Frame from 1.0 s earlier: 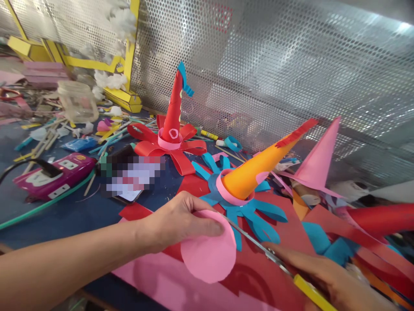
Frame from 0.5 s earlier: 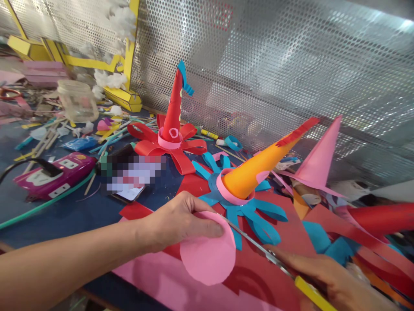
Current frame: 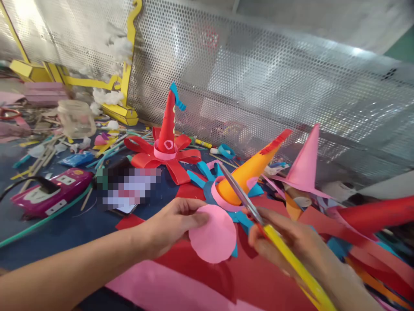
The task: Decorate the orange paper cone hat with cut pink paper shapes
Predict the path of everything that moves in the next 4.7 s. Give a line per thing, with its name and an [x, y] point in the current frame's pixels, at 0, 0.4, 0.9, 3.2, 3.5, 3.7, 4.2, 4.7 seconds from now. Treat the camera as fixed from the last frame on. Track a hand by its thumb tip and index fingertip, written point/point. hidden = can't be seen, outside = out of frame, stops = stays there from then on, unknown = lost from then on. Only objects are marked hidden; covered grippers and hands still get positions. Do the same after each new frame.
pink paper circle: [213, 234] [220, 218] [226, 226] [194, 216] [194, 217] [194, 219] [195, 222] [195, 225]
yellow-handled scissors: hidden [253, 199] [262, 209] hidden [249, 242] [251, 244] [253, 247] [256, 247]
left hand: [216, 215]/[222, 221] [203, 190]/[205, 196] [202, 202]/[197, 208] [201, 197]/[204, 206] [203, 199]/[206, 207] [204, 200]/[206, 209] [205, 203]/[208, 212] [207, 207]/[208, 215]

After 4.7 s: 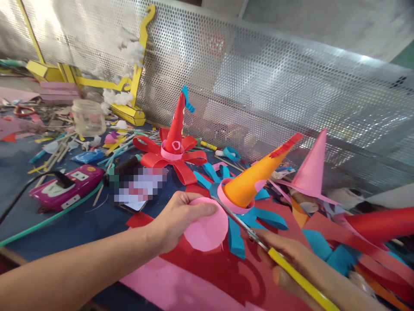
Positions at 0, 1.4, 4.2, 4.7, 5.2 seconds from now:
pink paper circle: [206, 225] [208, 232] [208, 246] [208, 244] [209, 238]
yellow-handled scissors: [267, 249] [272, 254] [280, 260] [281, 255] [256, 228]
left hand: [218, 207]/[219, 215] [221, 214]/[219, 229] [225, 230]/[223, 240] [226, 224]/[225, 225] [219, 223]/[221, 209]
right hand: [260, 262]/[245, 248] [263, 270]/[243, 237] [275, 276]/[252, 253] [275, 281]/[254, 255] [241, 245]/[233, 224]

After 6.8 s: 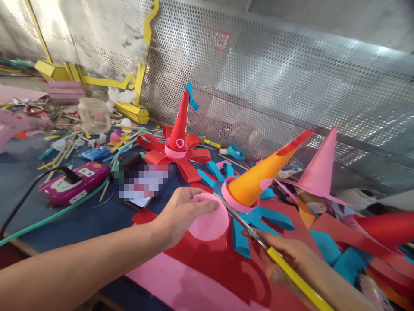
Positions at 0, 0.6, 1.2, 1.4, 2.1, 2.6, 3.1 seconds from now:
pink paper circle: [208, 217] [208, 219] [208, 221] [208, 222] [211, 223] [210, 224] [210, 227]
yellow-handled scissors: [267, 248] [268, 250] [272, 251] [272, 252] [277, 256] [274, 257] [279, 261]
left hand: [221, 203]/[219, 208] [222, 204]/[219, 210] [224, 209]/[221, 214] [225, 211]/[222, 214] [226, 212]/[224, 215] [223, 210]/[223, 218] [225, 213]/[223, 220]
right hand: [255, 263]/[242, 236] [257, 263]/[243, 238] [264, 271]/[248, 238] [264, 269]/[250, 238] [269, 271]/[249, 246] [267, 277]/[247, 245] [270, 283]/[249, 243]

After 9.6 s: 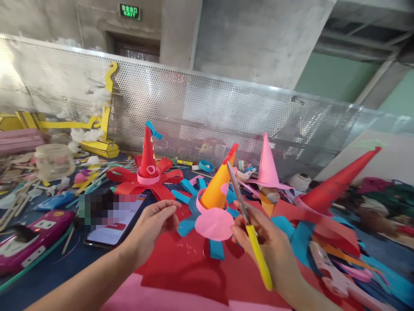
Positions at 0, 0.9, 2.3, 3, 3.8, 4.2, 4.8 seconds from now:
pink paper circle: [215, 225] [203, 238] [213, 271] [227, 279] [209, 249] [197, 222] [186, 221]
yellow-handled scissors: [249, 226] [228, 224] [242, 265] [251, 259] [237, 238] [224, 216] [215, 208]
left hand: [182, 207]/[183, 212] [198, 233]/[199, 232] [213, 267]/[210, 277] [219, 256]/[209, 276] [197, 228]/[201, 241] [193, 220]/[195, 217] [186, 225]/[188, 221]
right hand: [233, 227]/[232, 207] [216, 234]/[214, 213] [229, 273]/[221, 248] [239, 267]/[231, 239] [223, 248]/[219, 224] [209, 223]/[211, 206] [201, 212]/[205, 200]

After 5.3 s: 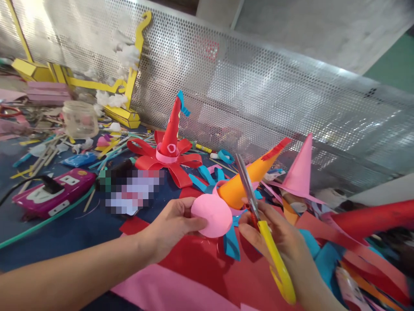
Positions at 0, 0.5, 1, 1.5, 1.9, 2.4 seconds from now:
pink paper circle: [212, 216] [214, 213] [206, 209] [202, 209] [202, 211] [207, 213]
yellow-handled scissors: [260, 221] [254, 214] [250, 217] [239, 223] [228, 230] [236, 223]
left hand: [212, 224]/[212, 216] [208, 213]/[201, 190] [212, 219]/[214, 211] [212, 219]/[211, 209] [218, 223]/[217, 216] [213, 221]/[204, 200]
right hand: [240, 227]/[241, 205] [233, 215]/[234, 200] [225, 216]/[229, 202] [220, 224]/[224, 201] [215, 230]/[215, 210] [215, 231]/[220, 208]

